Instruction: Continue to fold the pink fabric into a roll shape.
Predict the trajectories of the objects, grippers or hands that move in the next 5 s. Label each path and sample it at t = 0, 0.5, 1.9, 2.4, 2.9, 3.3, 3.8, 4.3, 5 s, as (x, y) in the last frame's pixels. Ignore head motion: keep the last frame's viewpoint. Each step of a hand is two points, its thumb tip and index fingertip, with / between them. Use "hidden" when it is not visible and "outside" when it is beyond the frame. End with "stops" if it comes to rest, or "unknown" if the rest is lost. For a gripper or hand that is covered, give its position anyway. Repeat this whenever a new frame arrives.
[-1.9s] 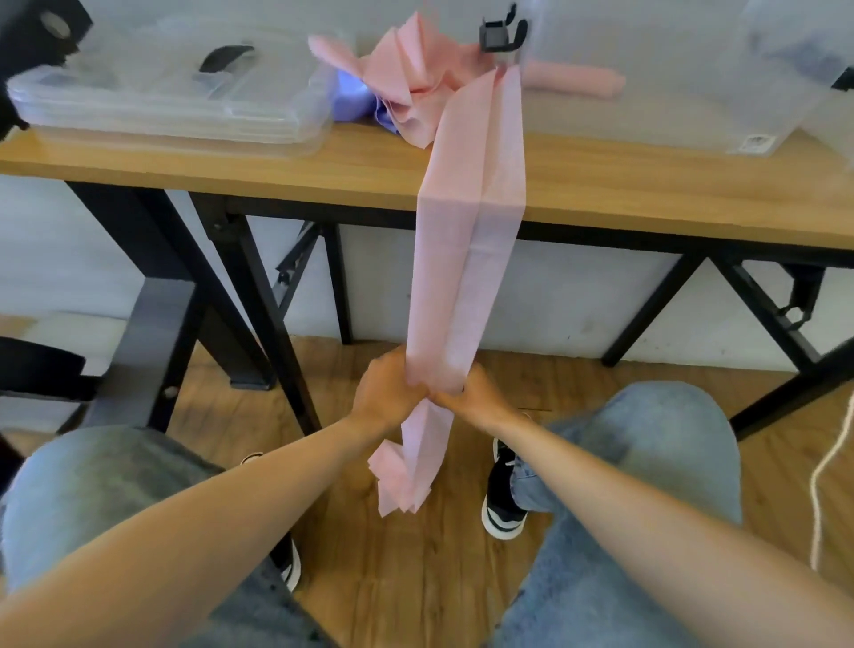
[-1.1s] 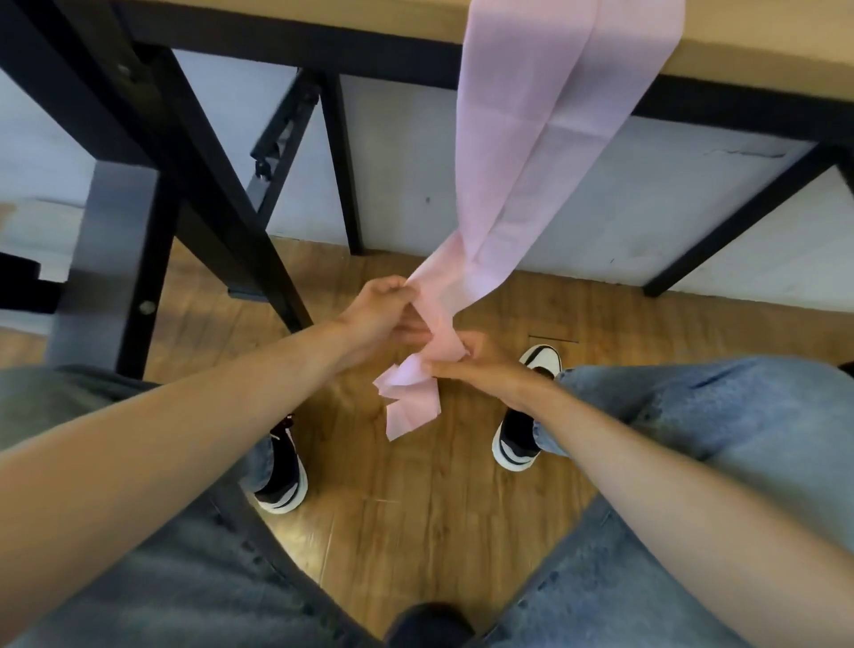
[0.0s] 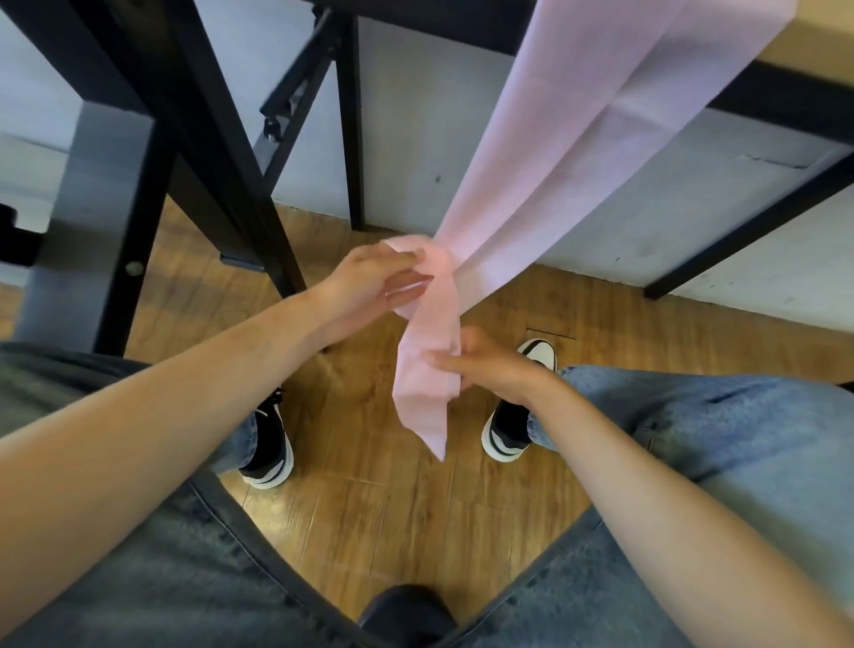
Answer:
long pink fabric strip: (500, 214) (520, 214) (519, 193) (533, 134) (514, 182) (505, 186) (510, 179) (511, 180) (513, 191)
left hand: (421, 254)/(429, 254) (449, 337)/(450, 329) (432, 245)/(424, 264) (465, 271)/(455, 245) (397, 222)/(386, 225) (384, 236)/(391, 215) (393, 250)/(397, 223) (388, 217)/(395, 219) (371, 245)/(395, 223)
right hand: (425, 358)/(417, 351) (466, 270)/(446, 283) (488, 279)/(476, 272) (461, 220)/(445, 222) (440, 290)/(449, 254) (506, 240)/(500, 228) (529, 243)/(514, 235) (533, 228)/(526, 236) (552, 278)/(527, 250)

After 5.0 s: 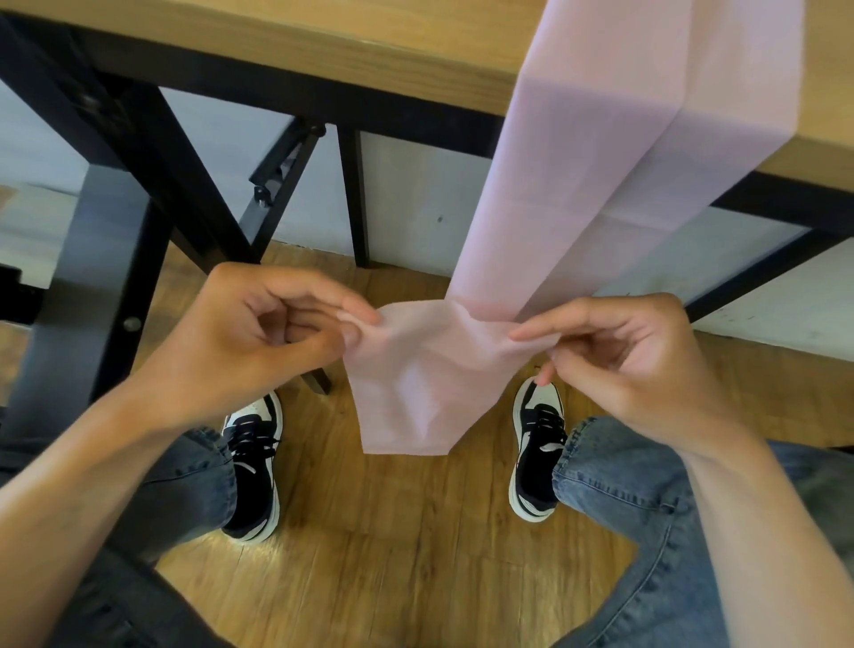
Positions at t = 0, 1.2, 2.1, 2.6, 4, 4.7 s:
left hand: (349, 335)/(374, 312) (355, 316)/(366, 271) (339, 291)/(350, 245) (342, 297)/(362, 271) (346, 309)/(347, 260) (335, 333)/(355, 298)
right hand: (548, 355)/(516, 338) (559, 315)/(562, 297) (562, 313)/(559, 294) (586, 319)/(582, 299) (568, 307)/(578, 264) (561, 339)/(570, 296)

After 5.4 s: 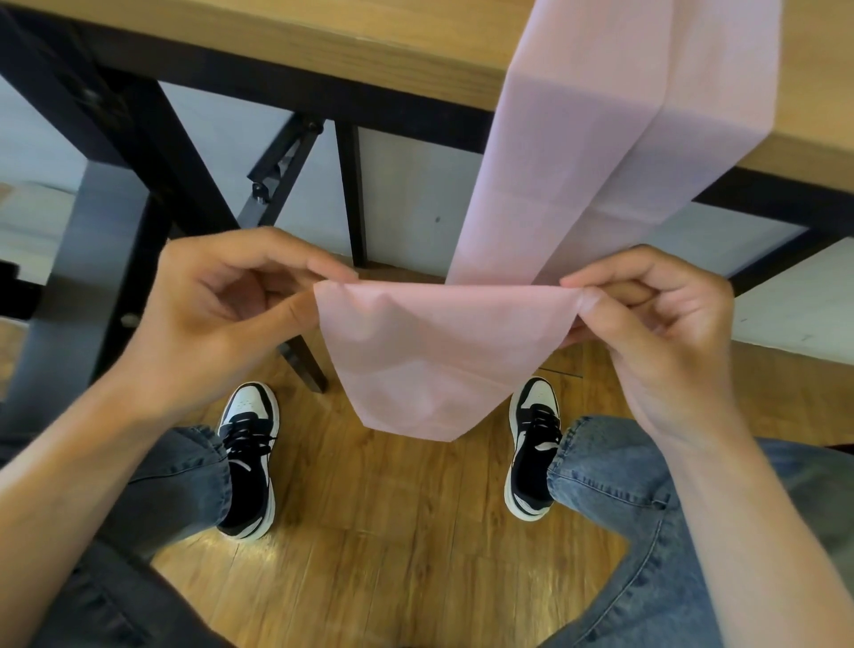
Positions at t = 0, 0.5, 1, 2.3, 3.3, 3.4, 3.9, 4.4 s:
long pink fabric strip: (496, 267) (497, 266) (499, 266) (483, 286) (474, 285) (475, 285) (487, 285) (487, 278)
left hand: (339, 293)/(352, 272) (334, 290)/(354, 285) (329, 318)/(345, 284) (308, 282)/(331, 277) (316, 300)/(330, 270) (318, 313)/(332, 278) (335, 304)/(349, 269) (346, 320)/(364, 290)
right hand: (566, 291)/(567, 276) (567, 291)/(569, 276) (551, 324)/(558, 287) (520, 321)/(514, 310) (519, 364)/(508, 313) (520, 350)/(514, 318) (538, 323)/(533, 296) (549, 323)/(541, 302)

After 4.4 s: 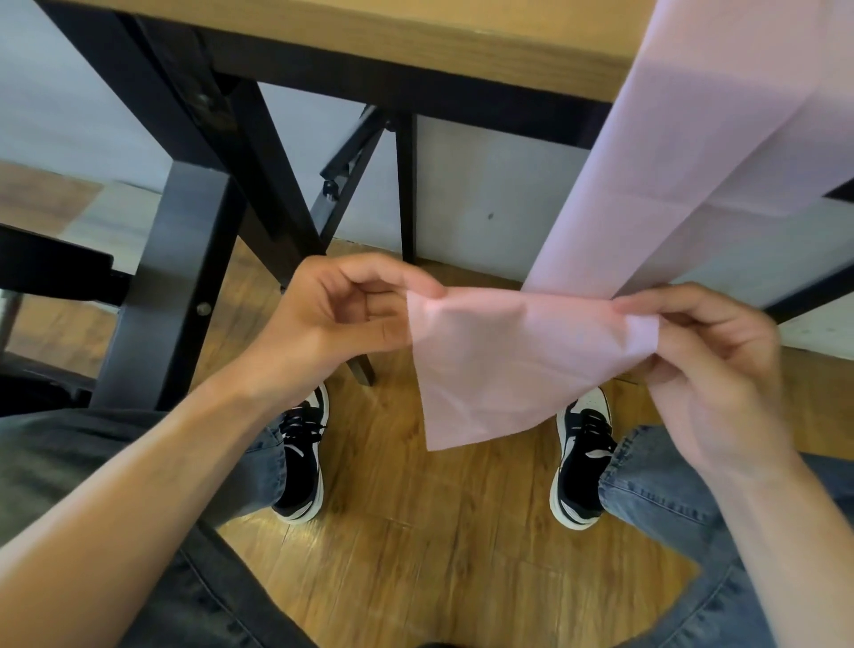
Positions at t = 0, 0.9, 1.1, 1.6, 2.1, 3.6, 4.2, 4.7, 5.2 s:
left hand: (426, 317)/(442, 288) (415, 307)/(438, 294) (420, 319)/(440, 287) (415, 290)/(423, 271) (414, 309)/(429, 274) (414, 305)/(429, 290) (423, 318)/(439, 297) (421, 296)/(431, 285) (423, 298)/(442, 288)
right hand: (642, 327)/(631, 304) (633, 336)/(639, 319) (651, 349)/(620, 318) (615, 324)/(613, 301) (643, 345)/(624, 296) (627, 329)/(633, 304) (620, 331)/(629, 313) (615, 331)/(619, 310) (634, 332)/(635, 311)

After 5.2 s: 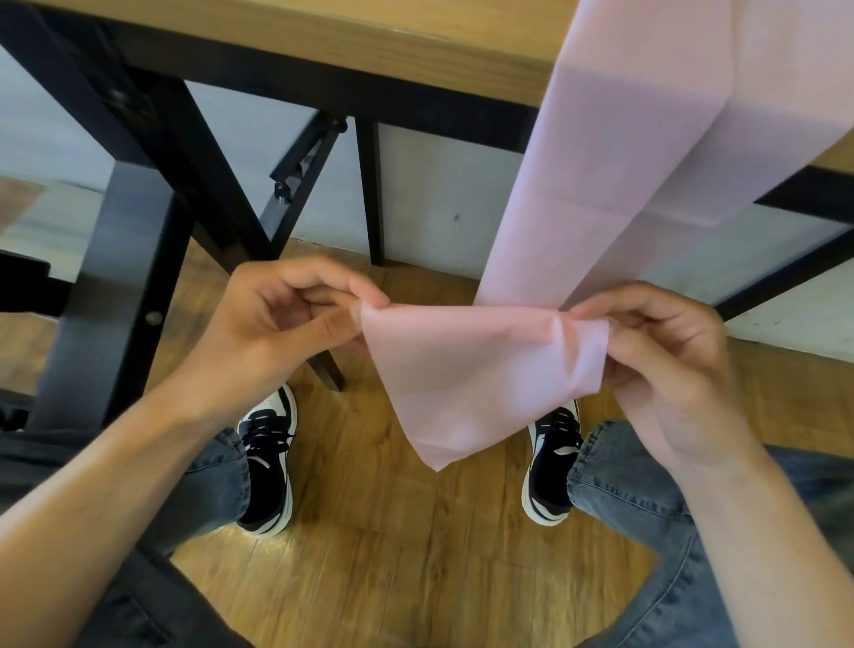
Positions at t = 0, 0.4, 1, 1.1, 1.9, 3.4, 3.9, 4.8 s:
left hand: (369, 307)/(390, 295) (380, 325)/(390, 301) (372, 309)/(396, 305) (376, 324)/(400, 324) (372, 329)/(390, 298) (374, 327)/(384, 308) (383, 338)/(402, 308) (379, 307)/(396, 299)
right hand: (581, 336)/(580, 316) (633, 325)/(600, 293) (588, 318)/(598, 293) (590, 325)/(599, 298) (570, 350)/(588, 304) (599, 324)/(595, 295) (591, 344)/(601, 324) (602, 311)/(611, 289)

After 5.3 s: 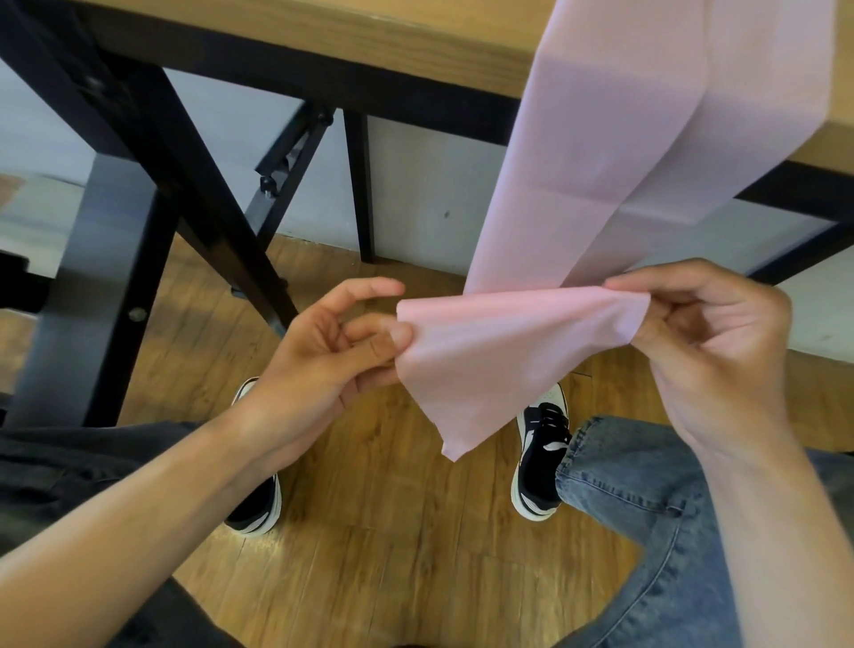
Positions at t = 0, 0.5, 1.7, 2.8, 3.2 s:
long pink fabric strip: (523, 278) (520, 278) (509, 287) (506, 293) (505, 301)
left hand: (398, 334)/(406, 292) (401, 347)/(428, 311) (369, 319)/(381, 292) (378, 336)/(395, 292) (381, 363)/(395, 314)
right hand: (600, 306)/(622, 272) (643, 292)/(635, 260) (574, 340)/(581, 313) (569, 338)/(579, 323) (600, 334)/(584, 312)

